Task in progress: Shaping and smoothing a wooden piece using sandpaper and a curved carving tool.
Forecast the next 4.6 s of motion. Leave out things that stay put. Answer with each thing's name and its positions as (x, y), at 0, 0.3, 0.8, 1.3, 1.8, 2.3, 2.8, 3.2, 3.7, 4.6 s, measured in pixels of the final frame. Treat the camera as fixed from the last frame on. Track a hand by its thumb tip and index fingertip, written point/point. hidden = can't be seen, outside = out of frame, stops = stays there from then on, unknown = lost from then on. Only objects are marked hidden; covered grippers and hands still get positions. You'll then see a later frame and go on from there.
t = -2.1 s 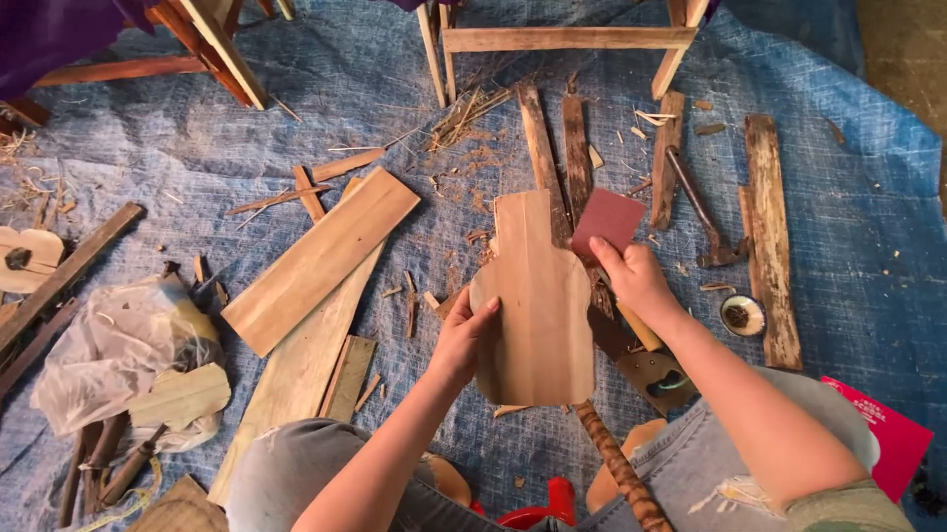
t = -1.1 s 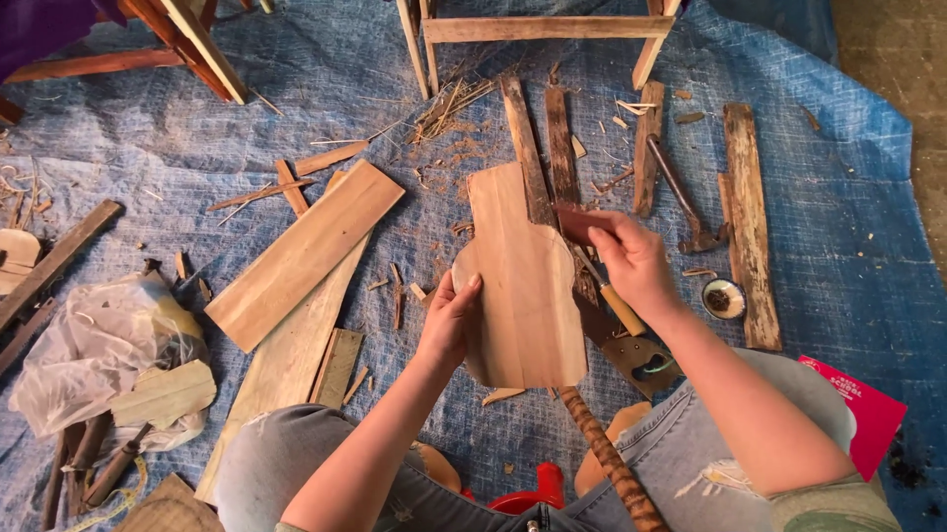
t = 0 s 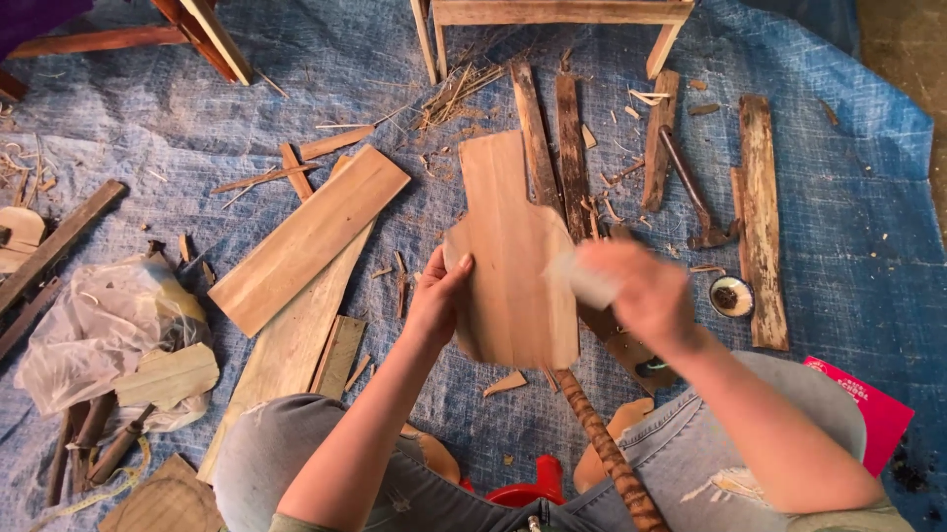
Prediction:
guitar-shaped wooden board: (511, 263) (520, 273) (510, 267) (520, 274) (516, 285) (542, 264) (526, 292) (533, 314) (534, 298) (505, 273)
dark red sandpaper piece: (580, 278) (591, 239) (659, 256) (592, 284) (608, 265) (594, 232) (542, 238) (569, 223) (616, 157) (529, 254)
left hand: (473, 252)/(471, 244) (481, 266)/(478, 257) (468, 261)/(464, 253) (493, 280)/(483, 236) (498, 281)/(488, 256) (519, 292)/(515, 275) (505, 289)/(504, 243) (512, 305)/(511, 258) (509, 299)/(508, 257) (463, 246)/(463, 238)
right hand: (609, 273)/(586, 265) (621, 242)/(596, 229) (645, 229)/(606, 236) (584, 250)/(577, 243) (612, 235)/(605, 232) (580, 242)/(598, 218) (551, 250)/(538, 243) (570, 239)/(555, 231) (626, 183)/(618, 167) (525, 274)/(511, 272)

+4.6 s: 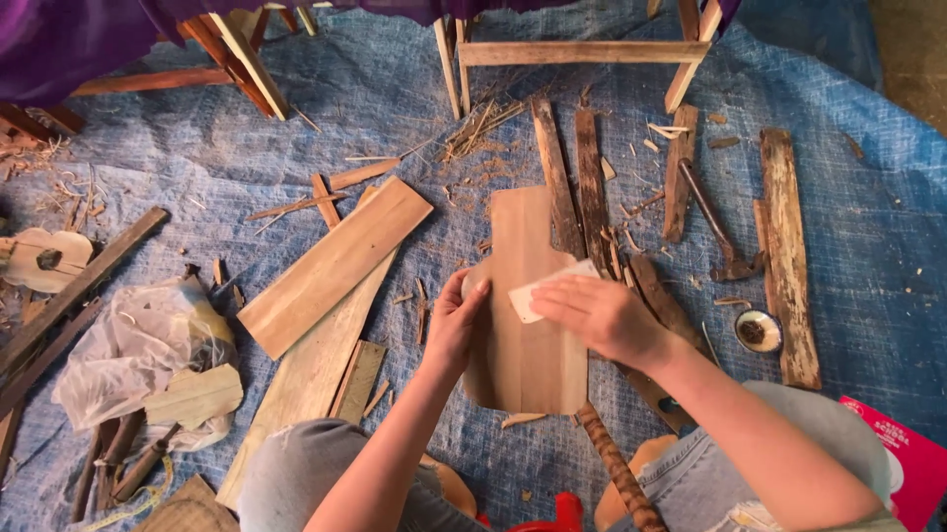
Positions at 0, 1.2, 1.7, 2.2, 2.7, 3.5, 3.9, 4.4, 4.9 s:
guitar-shaped wooden board: (527, 307) (542, 305) (503, 282) (522, 297) (476, 256) (493, 244) (503, 226) (470, 217) (461, 212)
dark red sandpaper piece: (550, 291) (574, 260) (596, 250) (558, 257) (583, 301) (551, 316) (548, 309) (575, 284) (577, 284)
left hand: (486, 281)/(485, 272) (521, 289)/(511, 292) (463, 265)/(457, 267) (493, 283)/(484, 281) (415, 243)/(430, 243) (367, 250)/(441, 220) (470, 273)/(454, 239) (443, 261)/(426, 236) (431, 254)/(423, 237)
right hand: (547, 311)/(533, 308) (581, 265)/(557, 240) (606, 246)/(598, 242) (581, 265)/(555, 253) (585, 295)/(579, 281) (550, 295)/(541, 292) (550, 290)/(538, 287) (594, 269)/(586, 262) (596, 268)/(589, 261)

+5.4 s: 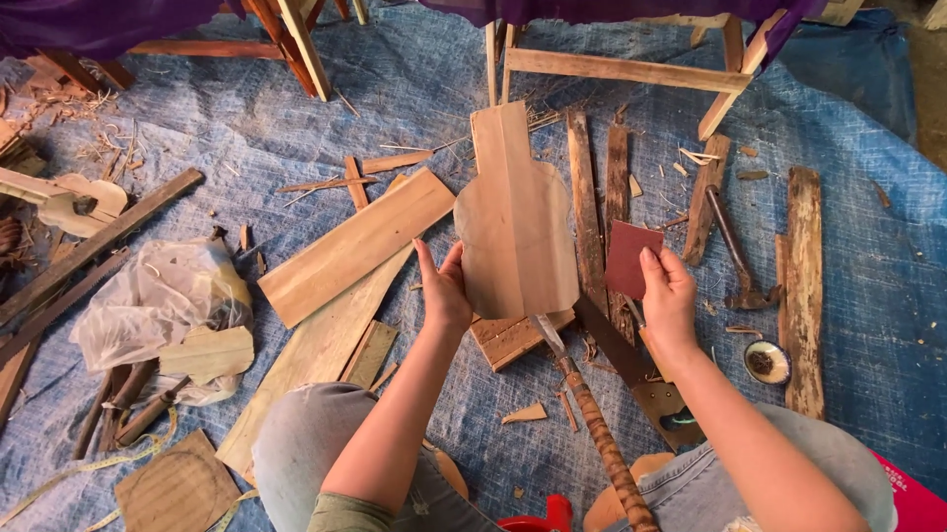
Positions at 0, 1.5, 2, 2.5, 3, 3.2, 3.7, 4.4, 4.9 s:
guitar-shaped wooden board: (513, 219) (479, 210) (479, 237) (472, 221) (497, 255) (522, 261) (532, 289) (513, 308) (487, 319)
dark red sandpaper piece: (632, 259) (602, 343) (601, 360) (600, 380) (599, 401) stops
curved knife with long ridged wooden handle: (586, 402) (586, 402) (586, 402) (588, 408) (644, 358) (654, 347) (659, 336) (628, 360) (605, 382)
left hand: (412, 245)/(476, 236) (462, 254)/(456, 237) (466, 270)/(456, 257) (471, 261)/(454, 246) (449, 251)/(462, 249) (476, 260)/(495, 260) (432, 241)/(446, 243) (426, 239)/(424, 217) (403, 244)/(423, 223)
right hand: (646, 255)/(636, 252) (611, 339)/(598, 333) (601, 389)/(594, 381) (556, 372)/(567, 352) (601, 300)/(604, 292) (611, 300)/(613, 288) (610, 312)/(616, 294) (585, 312)/(597, 315) (562, 355)/(565, 347)

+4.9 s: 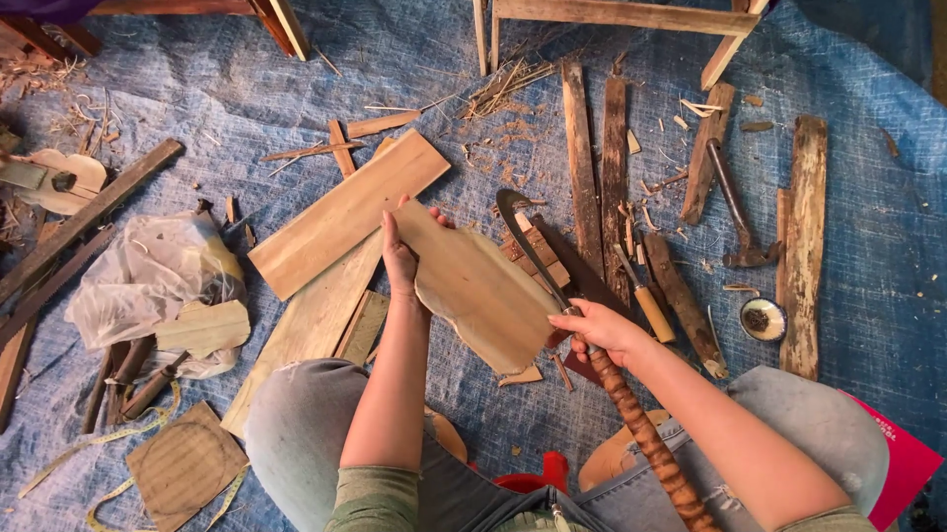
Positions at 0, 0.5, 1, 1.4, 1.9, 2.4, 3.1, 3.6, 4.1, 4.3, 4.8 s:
guitar-shaped wooden board: (476, 290) (474, 297) (461, 307) (460, 296) (502, 269) (529, 245) (532, 248) (487, 211) (492, 210) (513, 221) (577, 181)
curved knife with long ridged wooden handle: (595, 352) (608, 343) (590, 365) (586, 373) (586, 381) stops
left hand: (387, 215)/(407, 192) (389, 217)/(418, 199) (403, 208)/(438, 197) (403, 202)/(416, 191) (378, 204)/(396, 240) (449, 210)/(444, 213) (489, 231)/(477, 213) (443, 212)/(440, 199) (429, 209)/(450, 208) (445, 214)/(464, 210) (529, 250)/(528, 225)
right hand: (554, 324)/(557, 315) (576, 292)/(571, 303) (556, 339)/(563, 337) (557, 353)/(566, 333) (565, 280)/(565, 301) (606, 256)/(600, 264) (552, 316)/(533, 316) (595, 275)/(613, 239) (578, 281)/(589, 253) (570, 274)/(573, 251) (610, 250)/(612, 245)

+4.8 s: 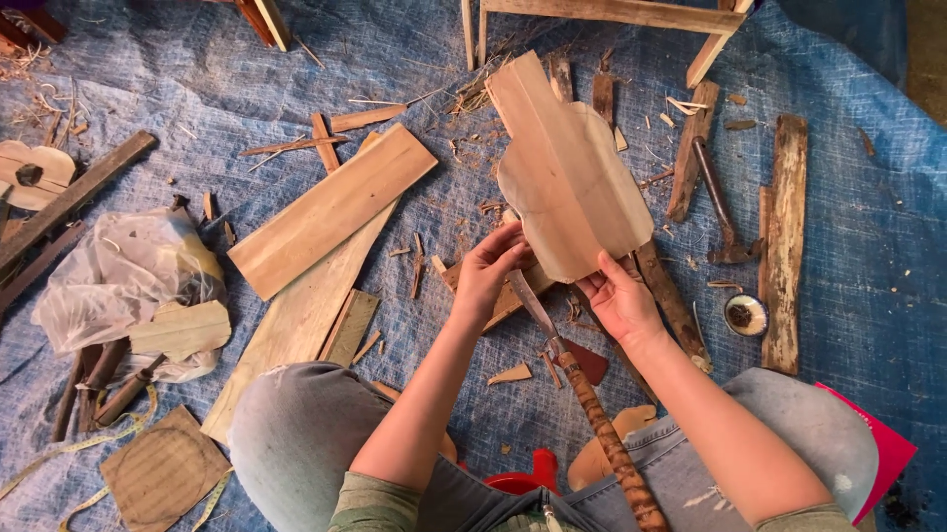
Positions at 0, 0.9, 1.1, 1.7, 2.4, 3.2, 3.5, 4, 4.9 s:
guitar-shaped wooden board: (570, 177) (563, 182) (564, 182) (562, 181) (558, 191) (527, 232) (526, 236) (523, 245) (525, 259)
left hand: (521, 246)/(520, 222) (524, 246)/(510, 219) (525, 245)/(517, 221) (524, 246)/(498, 214) (525, 252)/(514, 233) (500, 271)/(511, 216) (509, 271)/(527, 222) (515, 267)/(546, 240) (523, 315)/(546, 244)
right hand: (602, 247)/(604, 242) (595, 256)/(597, 239) (595, 257)/(598, 240) (597, 253)/(598, 239) (598, 253)/(597, 240) (575, 270)/(572, 260) (580, 263)/(578, 258) (583, 257)/(580, 260) (593, 251)/(589, 254)

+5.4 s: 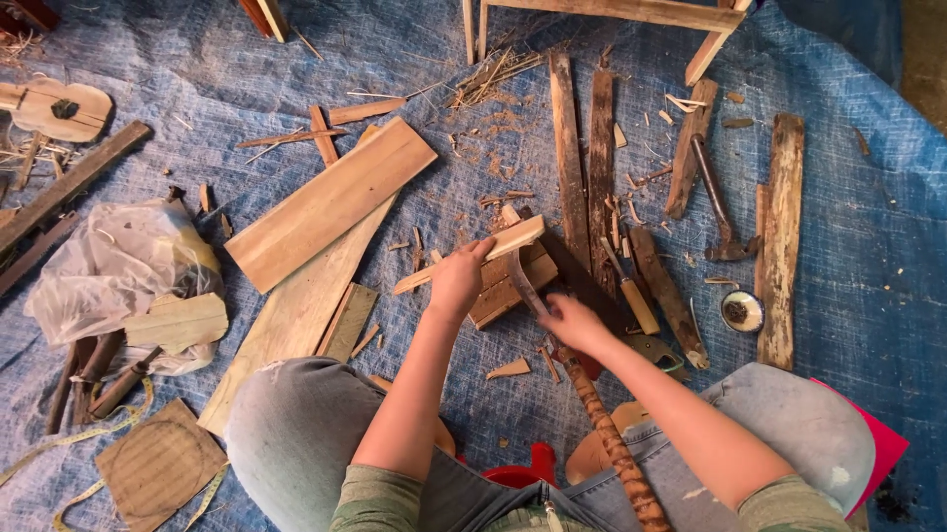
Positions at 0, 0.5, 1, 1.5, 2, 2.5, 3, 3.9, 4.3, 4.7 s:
guitar-shaped wooden board: (476, 251) (476, 218) (532, 248) (545, 285) (497, 258) (439, 235) (434, 242) (432, 232) stops
curved knife with long ridged wooden handle: (576, 369) (601, 324) (649, 288) (644, 305) (689, 315) (622, 312) (580, 312) (555, 302) (554, 317) (550, 310)
left hand: (475, 260)/(496, 240) (478, 243)/(498, 217) (542, 283)/(569, 271) (555, 308)/(532, 222) (479, 240)/(462, 241) (436, 212)/(426, 207) (445, 226)/(441, 218) (456, 212)/(452, 217) stops
right hand: (537, 319)/(545, 298) (564, 280)/(567, 285) (615, 248)/(618, 231) (604, 274)/(603, 242) (646, 251)/(628, 221) (600, 290)/(581, 296) (551, 279)/(542, 285) (523, 256)/(526, 281) (531, 272)/(526, 290) (521, 260)/(518, 281)

